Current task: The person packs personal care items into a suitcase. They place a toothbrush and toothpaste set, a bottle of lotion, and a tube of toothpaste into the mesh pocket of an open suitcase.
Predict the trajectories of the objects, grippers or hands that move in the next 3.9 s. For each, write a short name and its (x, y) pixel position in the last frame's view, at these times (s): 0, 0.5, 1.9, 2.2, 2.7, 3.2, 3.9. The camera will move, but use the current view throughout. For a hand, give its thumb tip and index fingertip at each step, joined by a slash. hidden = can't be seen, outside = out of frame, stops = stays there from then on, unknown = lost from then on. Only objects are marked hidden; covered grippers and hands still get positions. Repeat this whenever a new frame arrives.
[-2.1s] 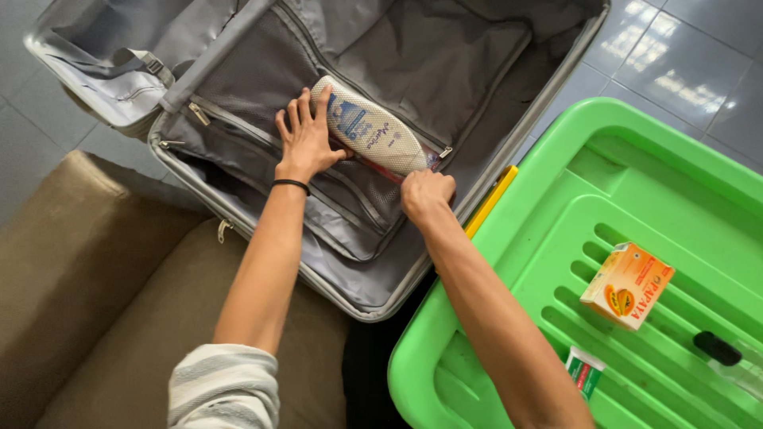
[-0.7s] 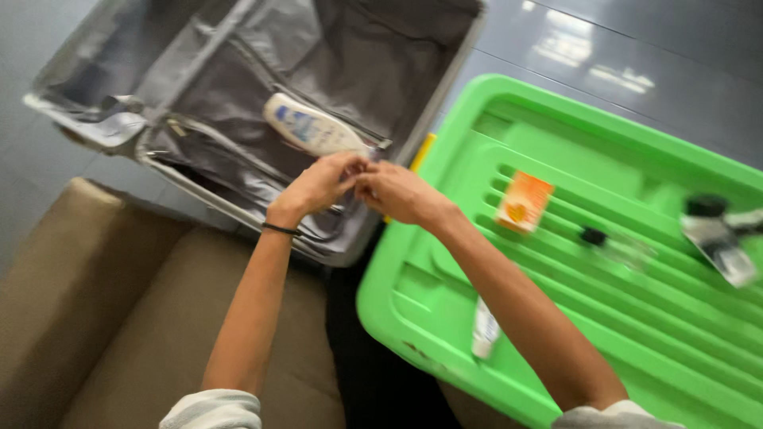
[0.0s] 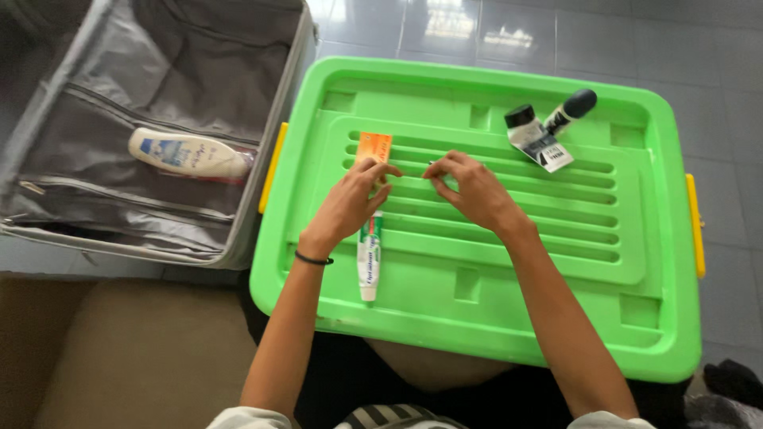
white and green toothpaste tube: (370, 255) (370, 255) (436, 184) (453, 164) (487, 169) (476, 176) (487, 172)
clear glass bottle with black cap: (468, 170) (468, 170) (495, 151) (508, 129) stops
left hand: (389, 189)/(392, 172) (400, 240)/(396, 187) (452, 182)/(437, 130) (456, 153)/(442, 136) (462, 169)/(462, 155) (473, 180)/(475, 167) (470, 166)/(468, 170)
right hand: (433, 184)/(428, 173) (467, 179)/(475, 149) (476, 178)/(490, 146) (470, 176)/(476, 158) (507, 165)/(521, 143) (490, 182)/(490, 171) (518, 160)/(511, 162)

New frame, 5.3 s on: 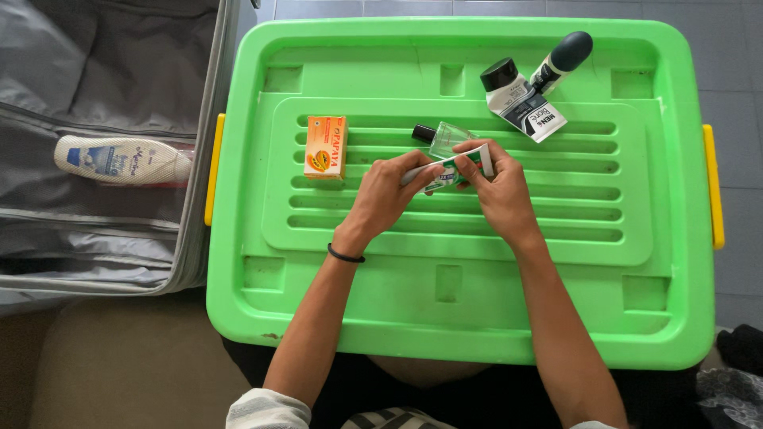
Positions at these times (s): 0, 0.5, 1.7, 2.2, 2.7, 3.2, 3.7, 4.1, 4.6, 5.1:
white and green toothpaste tube: (447, 170) (451, 152) (445, 148) (441, 148) (440, 150) (436, 154) (435, 158) (435, 164) (433, 172) (419, 174)
left hand: (439, 168)/(433, 172) (431, 159)/(426, 138) (409, 138)/(417, 130) (410, 143)/(412, 131) (409, 143)/(409, 125) (407, 152)/(405, 132) (402, 149)/(403, 140) (422, 158)/(418, 149) (423, 171)/(416, 166) (391, 205)/(368, 154)
right hand: (458, 158)/(457, 158) (492, 139)/(480, 141) (490, 137)/(476, 150) (485, 138)/(473, 147) (490, 139)/(474, 151) (486, 143)/(472, 155) (497, 141)/(476, 158) (489, 143)/(474, 160) (474, 147)/(465, 164) (468, 146)/(453, 161)

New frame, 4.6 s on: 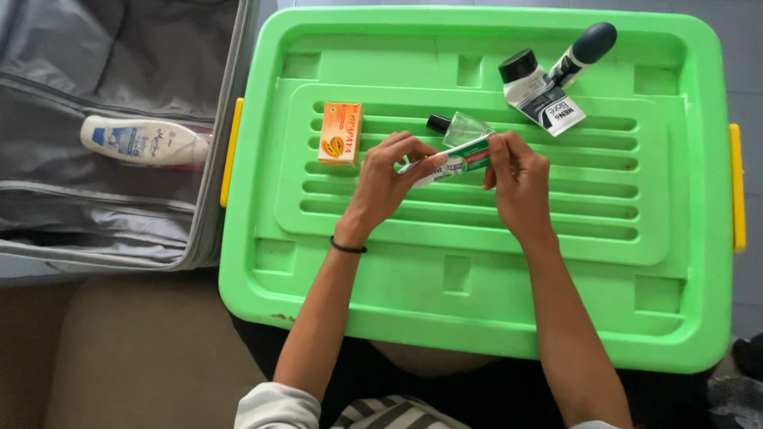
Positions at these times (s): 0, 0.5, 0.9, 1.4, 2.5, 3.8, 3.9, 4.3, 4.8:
white and green toothpaste tube: (451, 162) (436, 163) (370, 167) (278, 163) (71, 183) (117, 189) (122, 189) (110, 195) (127, 188)
gray zippered mesh suitcase pocket: (92, 153) (92, 153) (92, 153) (92, 153) (114, 166) (103, 158) (105, 159) (96, 159) (90, 154)
left hand: (441, 160)/(434, 156) (407, 194)/(386, 141) (343, 179)/(314, 137) (258, 178)/(215, 142) (75, 188)/(52, 181) (117, 191)/(111, 190) (120, 189)/(116, 191) (98, 189)/(101, 193) (117, 187)/(118, 187)
right hand: (494, 138)/(483, 156) (488, 137)/(470, 152) (406, 188)/(404, 176) (322, 177)/(317, 167) (158, 198)/(154, 185) (149, 157)/(163, 143) (149, 153)/(164, 142) (140, 145)/(158, 136) (139, 150)/(155, 143)

